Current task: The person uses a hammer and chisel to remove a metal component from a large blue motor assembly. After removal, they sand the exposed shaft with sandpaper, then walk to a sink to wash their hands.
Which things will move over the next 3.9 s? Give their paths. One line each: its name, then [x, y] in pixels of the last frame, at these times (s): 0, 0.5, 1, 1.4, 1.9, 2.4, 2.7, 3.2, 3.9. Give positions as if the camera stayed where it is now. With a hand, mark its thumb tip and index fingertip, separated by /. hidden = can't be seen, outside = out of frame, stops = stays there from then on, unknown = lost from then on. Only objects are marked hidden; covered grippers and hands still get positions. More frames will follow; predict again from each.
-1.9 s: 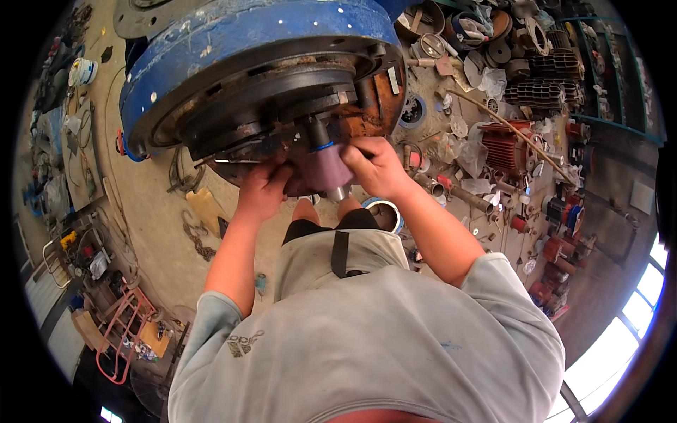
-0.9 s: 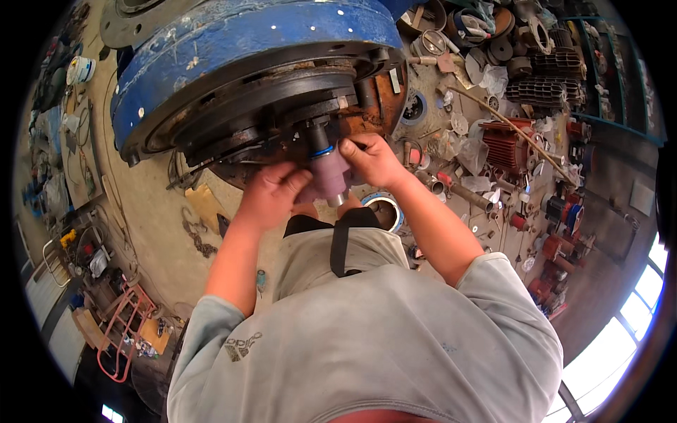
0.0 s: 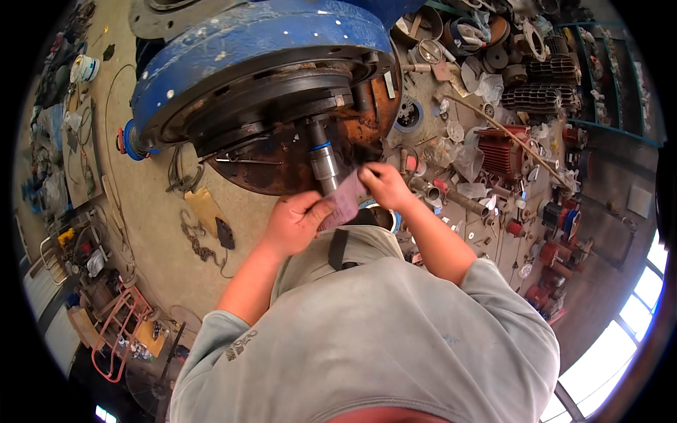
purple sandpaper strip: [344, 199] [269, 239] [291, 279] [354, 210] [318, 167] [323, 167] [322, 167] [319, 169] [334, 166]
left hand: [328, 207]/[326, 213] [241, 251]/[236, 261] [269, 272]/[259, 277] [326, 211]/[319, 216] [291, 166]/[291, 170] [298, 163]/[299, 170] [294, 163]/[295, 172] [292, 164]/[294, 169] [311, 161]/[316, 162]
right hand: [359, 172]/[365, 183] [304, 186]/[314, 190] [316, 170]/[324, 199] [390, 214]/[375, 197] [337, 150]/[342, 160] [334, 147]/[343, 160] [335, 139]/[345, 155] [336, 150]/[342, 162] [350, 143]/[353, 154]

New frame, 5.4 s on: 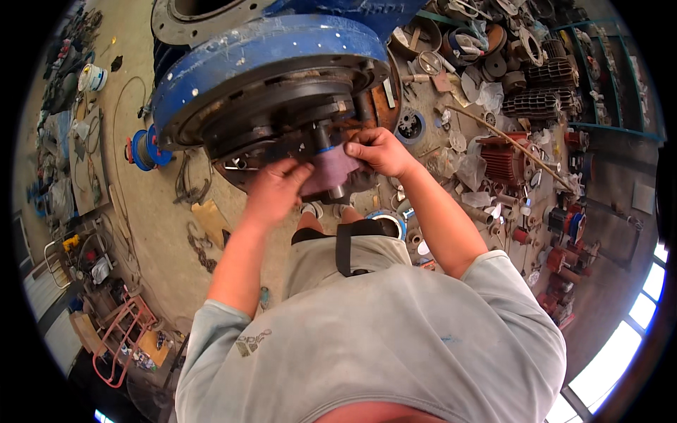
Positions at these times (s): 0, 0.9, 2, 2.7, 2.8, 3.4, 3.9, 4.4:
purple sandpaper strip: [330, 169] [321, 165] [347, 207] [431, 274] [418, 302] [427, 272] [441, 276] [438, 269]
steel shaft with blue ring: [325, 146] [325, 146] [325, 146] [326, 160] stops
left hand: [307, 168]/[306, 178] [293, 162]/[293, 170] [325, 214]/[319, 224] [327, 180]/[337, 198] [331, 184]/[337, 204] [346, 174]/[345, 185] [344, 171]/[342, 194] [348, 166]/[346, 187]
right hand: [346, 148]/[349, 157] [341, 144]/[344, 154] [378, 189]/[380, 191] [446, 288]/[444, 296] [432, 312]/[432, 320] [444, 283]/[442, 287] [453, 283]/[452, 287] [448, 271]/[448, 276]

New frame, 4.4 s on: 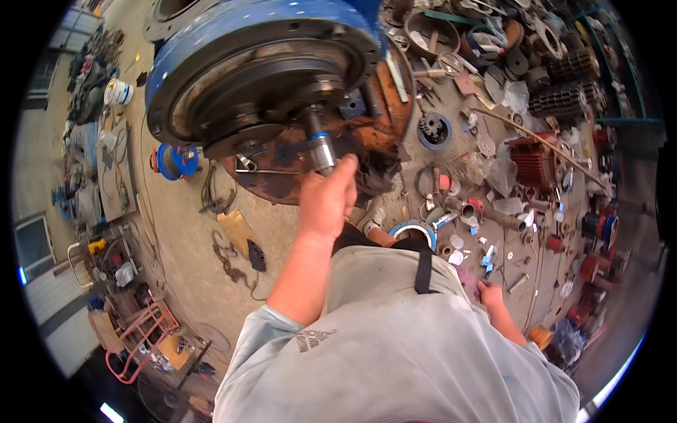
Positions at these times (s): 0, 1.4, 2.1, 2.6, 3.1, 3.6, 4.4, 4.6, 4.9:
steel shaft with blue ring: [319, 148] [308, 149] [311, 135] [326, 133] [317, 134] [315, 144] stops
left hand: [349, 158]/[348, 181] [333, 163]/[322, 187] [244, 262]/[247, 272] [220, 224]/[220, 234] [214, 230]/[211, 240] [228, 242]/[226, 251] [455, 226]/[452, 212] [498, 234]/[496, 252] [537, 302]/[529, 294]
right hand: [478, 282]/[478, 288] [442, 214]/[441, 210] [304, 147]/[315, 158] [340, 161]/[350, 158] [340, 131]/[337, 170] [309, 218]/[277, 230] [509, 301]/[520, 245] [459, 295]/[504, 257] [411, 265]/[405, 269]

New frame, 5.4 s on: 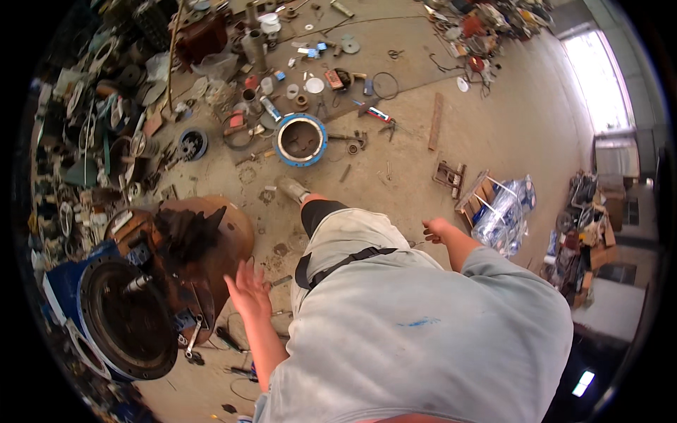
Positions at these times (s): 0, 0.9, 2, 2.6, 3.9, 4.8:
left hand: [225, 277]/[244, 261] [313, 310]/[315, 307] outside unknown
right hand: [423, 219]/[423, 227] [440, 173]/[443, 174] [238, 368]/[237, 363] [171, 415]/[172, 411] [139, 417]/[140, 417] outside

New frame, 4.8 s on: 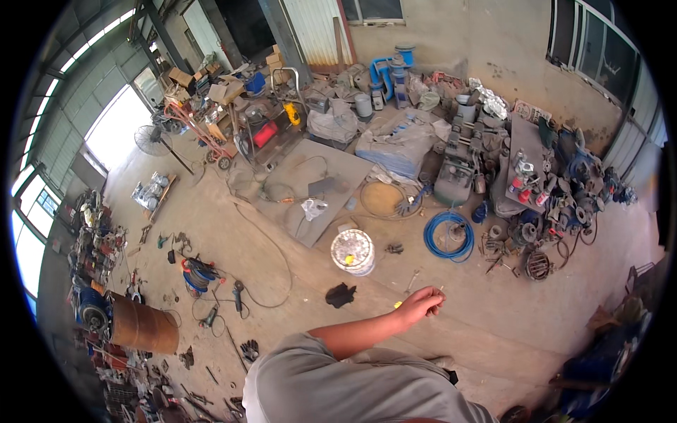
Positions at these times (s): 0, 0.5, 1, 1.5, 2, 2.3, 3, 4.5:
left hand: [440, 297]/[444, 299] [451, 304]/[448, 304] [582, 245]/[577, 246] [603, 221]/[599, 220] [624, 194]/[621, 194] [644, 180]/[643, 182] [648, 189]/[647, 189] unknown
right hand: [476, 399]/[477, 400] [568, 381]/[563, 384] [576, 377]/[571, 381] [639, 294]/[636, 299] [647, 265]/[646, 267] [648, 264]/[646, 267] unknown

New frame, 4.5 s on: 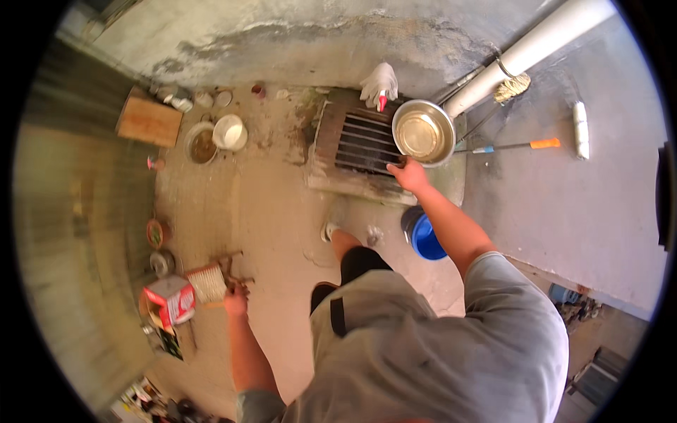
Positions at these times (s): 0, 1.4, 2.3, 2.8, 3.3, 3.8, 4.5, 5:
left hand: [241, 284]/[243, 283] [381, 115]/[384, 119] [377, 108]/[387, 115] [372, 118]/[378, 123] [377, 112]/[388, 118] [383, 102]/[376, 109] [371, 109]/[375, 107] [382, 114]/[389, 112]
right hand: [391, 165]/[403, 161] [382, 101]/[389, 107] [401, 117]/[399, 117] [383, 116]/[376, 112] [383, 117]/[379, 112] [376, 118]/[372, 111] [384, 110]/[376, 112] [384, 112]/[381, 115]

